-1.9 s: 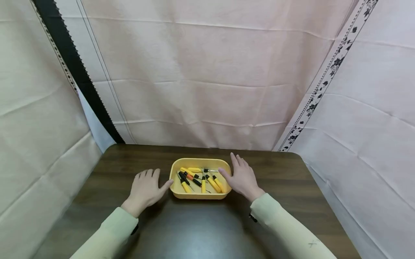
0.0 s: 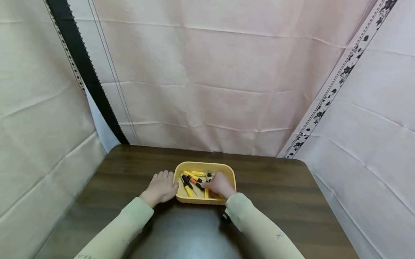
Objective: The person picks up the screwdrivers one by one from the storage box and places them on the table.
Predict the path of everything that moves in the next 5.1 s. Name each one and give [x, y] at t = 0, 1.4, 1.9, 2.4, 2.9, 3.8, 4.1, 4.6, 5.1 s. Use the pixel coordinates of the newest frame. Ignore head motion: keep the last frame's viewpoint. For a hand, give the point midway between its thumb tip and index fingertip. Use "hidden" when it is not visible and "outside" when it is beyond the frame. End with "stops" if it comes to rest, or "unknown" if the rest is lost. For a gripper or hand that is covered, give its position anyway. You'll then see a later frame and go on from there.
yellow screwdriver with black collar: [207, 191] [211, 184] [219, 181] [233, 178] [245, 181] [251, 187] [254, 187] stops
right hand: [206, 187] [209, 181] [217, 176] [232, 173] [245, 177] [250, 184] [253, 185] stops

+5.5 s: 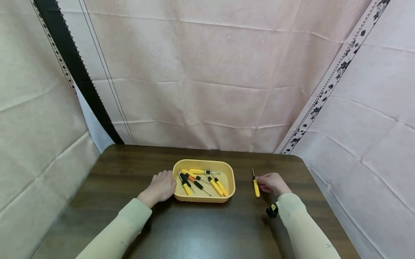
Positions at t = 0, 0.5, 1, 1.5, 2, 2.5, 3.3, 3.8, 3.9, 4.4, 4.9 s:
yellow screwdriver with black collar: [214, 184] [214, 184] [214, 184] [214, 184] [213, 187] [212, 187] [212, 183] [215, 177] [216, 176] [227, 169] [240, 169]
right hand: [255, 180] [244, 170] [214, 172] [212, 183] [212, 186] [210, 188] [210, 182] [212, 175] [214, 173] [225, 167] [238, 166]

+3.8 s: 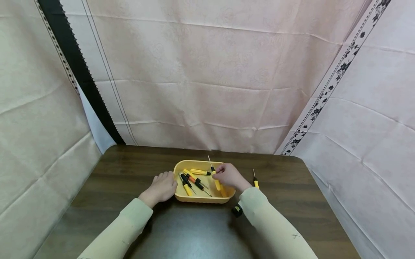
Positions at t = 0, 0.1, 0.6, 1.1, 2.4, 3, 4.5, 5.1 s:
yellow screwdriver with black collar: [215, 178] [217, 176] [227, 170] [240, 169] [263, 180] [264, 183] stops
right hand: [213, 176] [215, 174] [225, 168] [238, 167] [261, 179] [262, 182] [262, 187] [261, 186]

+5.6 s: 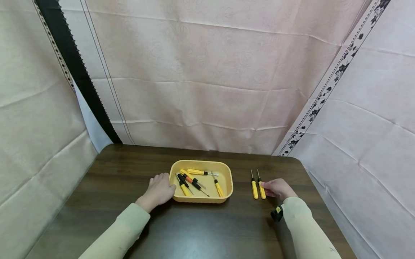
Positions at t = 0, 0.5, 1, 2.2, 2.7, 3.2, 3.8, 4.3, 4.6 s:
yellow screwdriver with black collar: [218, 186] [218, 186] [218, 186] [212, 188] [212, 189] [211, 186] [214, 178] [221, 174] [225, 173]
right hand: [261, 186] [256, 172] [231, 170] [213, 186] [213, 189] [213, 186] [212, 176] [218, 172] [223, 170]

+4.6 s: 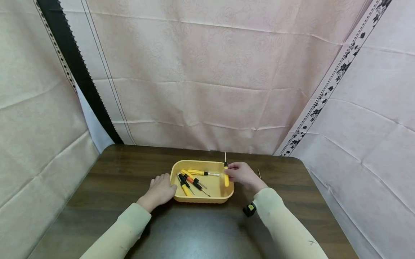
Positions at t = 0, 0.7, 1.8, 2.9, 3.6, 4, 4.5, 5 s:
yellow screwdriver with black collar: [226, 173] [249, 176] [270, 187] stops
right hand: [224, 170] [247, 173] [268, 184] [267, 187] [268, 187] [268, 186] [270, 185] [256, 172]

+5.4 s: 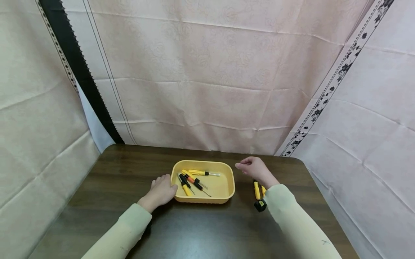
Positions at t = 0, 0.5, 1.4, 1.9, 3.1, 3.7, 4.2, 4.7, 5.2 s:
yellow screwdriver with black collar: [200, 173] [200, 173] [200, 173] [200, 175] [204, 180] [208, 170] [216, 163] [241, 162] [264, 169]
right hand: [237, 165] [212, 166] [203, 175] [204, 179] [205, 183] [206, 174] [214, 165] [239, 162] [263, 170]

